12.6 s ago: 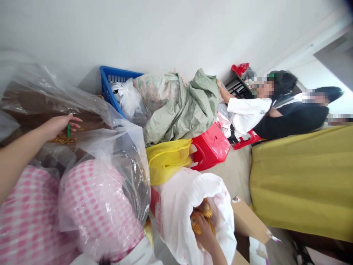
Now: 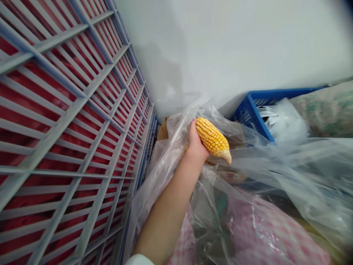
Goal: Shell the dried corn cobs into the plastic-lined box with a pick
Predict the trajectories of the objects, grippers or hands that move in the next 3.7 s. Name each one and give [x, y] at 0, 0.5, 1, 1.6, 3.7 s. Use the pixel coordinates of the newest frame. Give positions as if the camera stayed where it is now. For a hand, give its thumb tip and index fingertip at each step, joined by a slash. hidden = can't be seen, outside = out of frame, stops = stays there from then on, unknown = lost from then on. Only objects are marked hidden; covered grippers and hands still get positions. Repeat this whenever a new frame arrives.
dried yellow corn cob: hidden [213, 139] [216, 137] [204, 135] hidden

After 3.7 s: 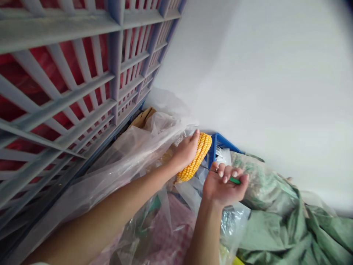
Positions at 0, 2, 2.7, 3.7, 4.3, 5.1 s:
dried yellow corn cob: hidden [191, 154] [253, 164] [226, 149] [222, 153] [212, 157]
green-handled pick: [229, 178] hidden [237, 182] [219, 165] [214, 171] [213, 177]
right hand: [249, 175]/[233, 179] [196, 172]/[192, 178] [244, 178]/[233, 186] [221, 165]/[216, 171] [215, 170]/[208, 176] [237, 175]/[224, 162]

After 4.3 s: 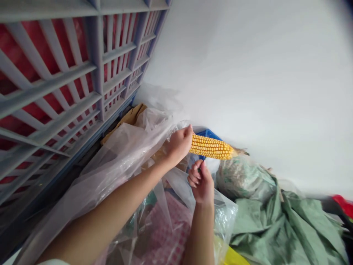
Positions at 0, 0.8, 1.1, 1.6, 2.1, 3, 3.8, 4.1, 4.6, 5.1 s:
dried yellow corn cob: [208, 147] [200, 152] [200, 159] [204, 163] [202, 164] [204, 165] stops
green-handled pick: [201, 164] [201, 171] [193, 177] [194, 179] [193, 179] [194, 180] [190, 178] stops
left hand: [192, 125]/[194, 137] [188, 123]/[188, 138] [188, 128]/[194, 140] [211, 148]/[202, 158] [204, 141]/[197, 159] [210, 149]/[200, 157] [218, 163]/[199, 158] [217, 159]/[199, 158] [216, 156]/[201, 158] [216, 156]/[200, 157]
right hand: [202, 163]/[196, 170] [222, 167]/[211, 156] [214, 165]/[207, 165] [215, 169]/[208, 167] [215, 170]/[208, 168] [215, 171]/[208, 171] [204, 168]/[203, 165] [204, 168]/[203, 164] stops

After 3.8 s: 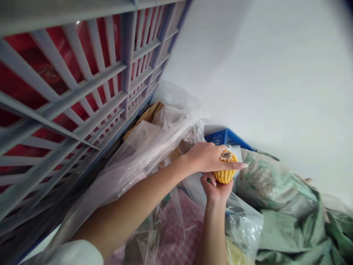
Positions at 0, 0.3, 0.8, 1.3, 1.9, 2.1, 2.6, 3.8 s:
dried yellow corn cob: [226, 168] [225, 170] [226, 169] [225, 169] [228, 169] [230, 168] [230, 169] [239, 183]
left hand: [248, 167]/[221, 159] [247, 163]/[222, 160] [245, 159]/[223, 160] [245, 159]/[222, 159] [239, 145]/[232, 156] [247, 160]/[236, 158] [247, 180]/[235, 161] [241, 178]/[258, 177]

